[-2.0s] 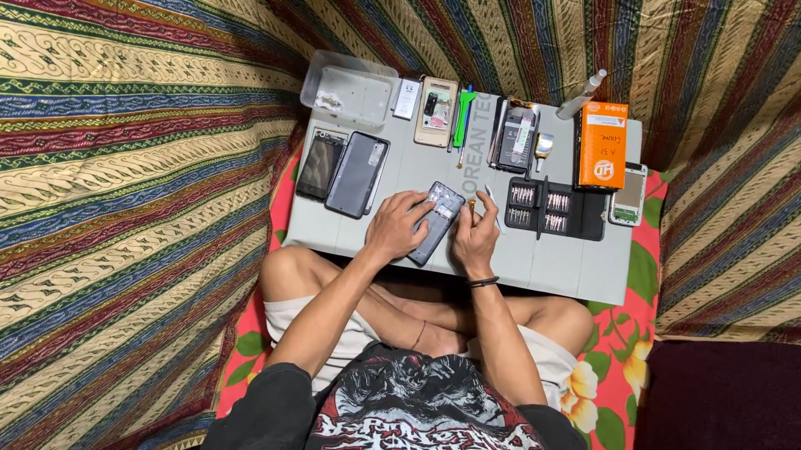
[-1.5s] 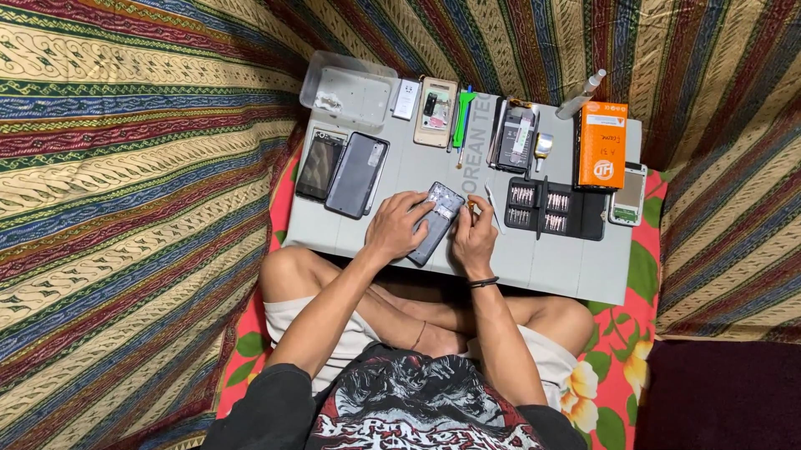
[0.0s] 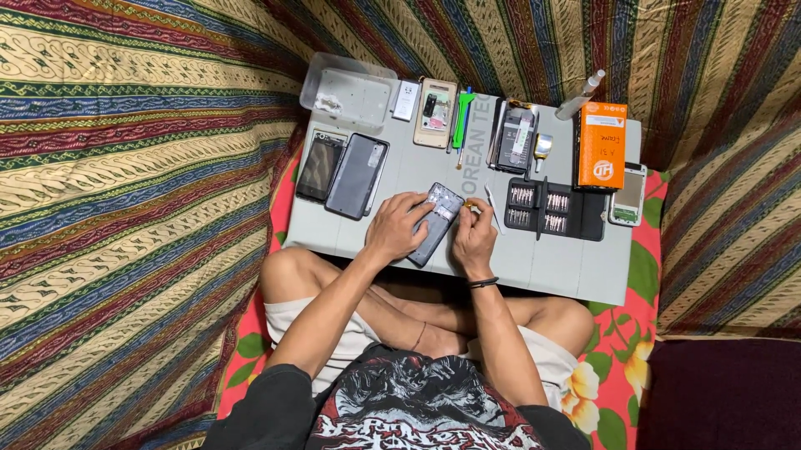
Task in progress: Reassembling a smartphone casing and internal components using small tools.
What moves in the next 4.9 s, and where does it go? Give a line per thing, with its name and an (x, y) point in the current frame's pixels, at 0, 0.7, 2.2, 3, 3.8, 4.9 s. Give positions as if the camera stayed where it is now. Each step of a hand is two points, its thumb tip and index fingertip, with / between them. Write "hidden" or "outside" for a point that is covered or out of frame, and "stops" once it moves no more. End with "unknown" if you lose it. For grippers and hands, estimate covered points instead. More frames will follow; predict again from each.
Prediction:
opened dark gray smartphone with exposed board: (436, 225) (436, 225) (436, 225) (436, 225) (435, 225) (435, 205)
gold precision screwdriver: (469, 206) (477, 208) (472, 205) (472, 206) (460, 235) (470, 209)
right hand: (467, 208)/(469, 200) (472, 209)/(481, 195) (469, 208)/(473, 195) (467, 207)/(475, 199) (449, 237)/(462, 226) (464, 210)/(469, 204)

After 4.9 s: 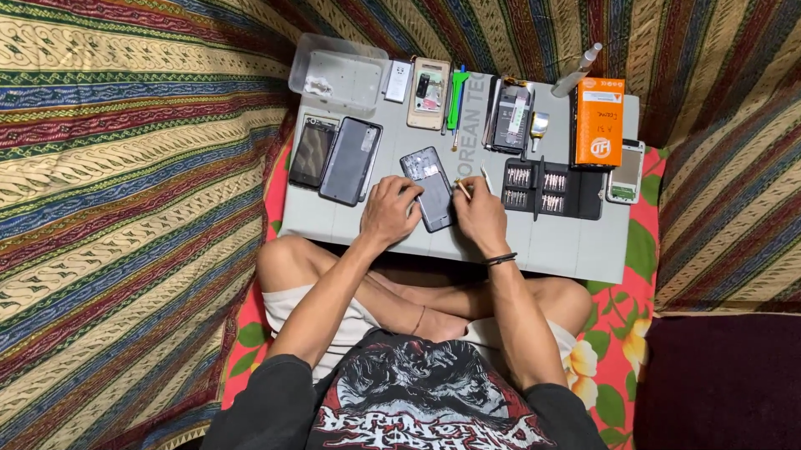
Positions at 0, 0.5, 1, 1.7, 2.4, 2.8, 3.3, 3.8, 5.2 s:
gold precision screwdriver: (464, 191) (467, 174) (453, 176) (454, 189) stops
silver tweezers: (487, 181) hidden hidden (479, 179) (473, 160) (477, 145) (479, 116) (479, 119) (456, 119)
right hand: (458, 193)/(464, 187) (468, 180)/(470, 175) (453, 179)/(458, 173) (482, 187)/(488, 181) (465, 160)/(472, 151) (470, 146)/(471, 139) (478, 124)/(478, 120) (474, 123)/(478, 117) (455, 121)/(449, 115)

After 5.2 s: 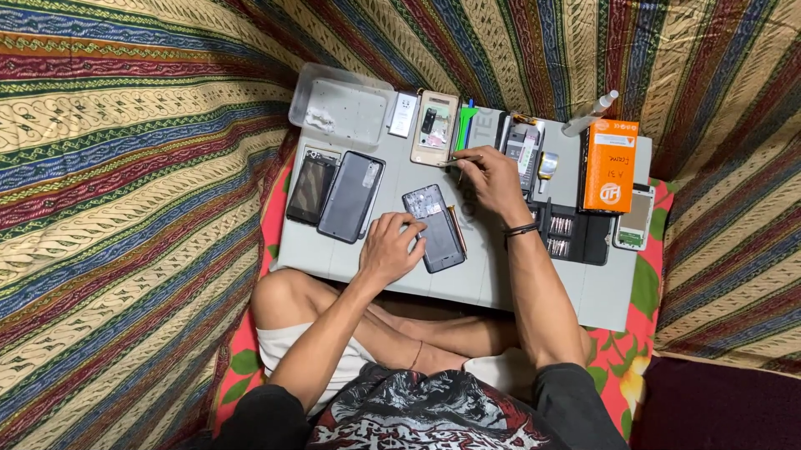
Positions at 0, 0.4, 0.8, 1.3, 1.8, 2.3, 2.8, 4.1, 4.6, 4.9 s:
silver tweezers: (463, 161) (463, 164) (464, 162) (478, 202) (477, 204) (475, 205) (468, 220) (467, 220) (466, 209) (465, 209)
right hand: (461, 158)/(455, 151) (458, 163)/(453, 156) (459, 161)/(453, 154) (477, 200)/(474, 194) (477, 201)/(475, 197) (476, 201)/(475, 197) (469, 218)/(468, 212) (468, 219)/(467, 215) (467, 205)/(467, 200) (466, 208)/(465, 203)

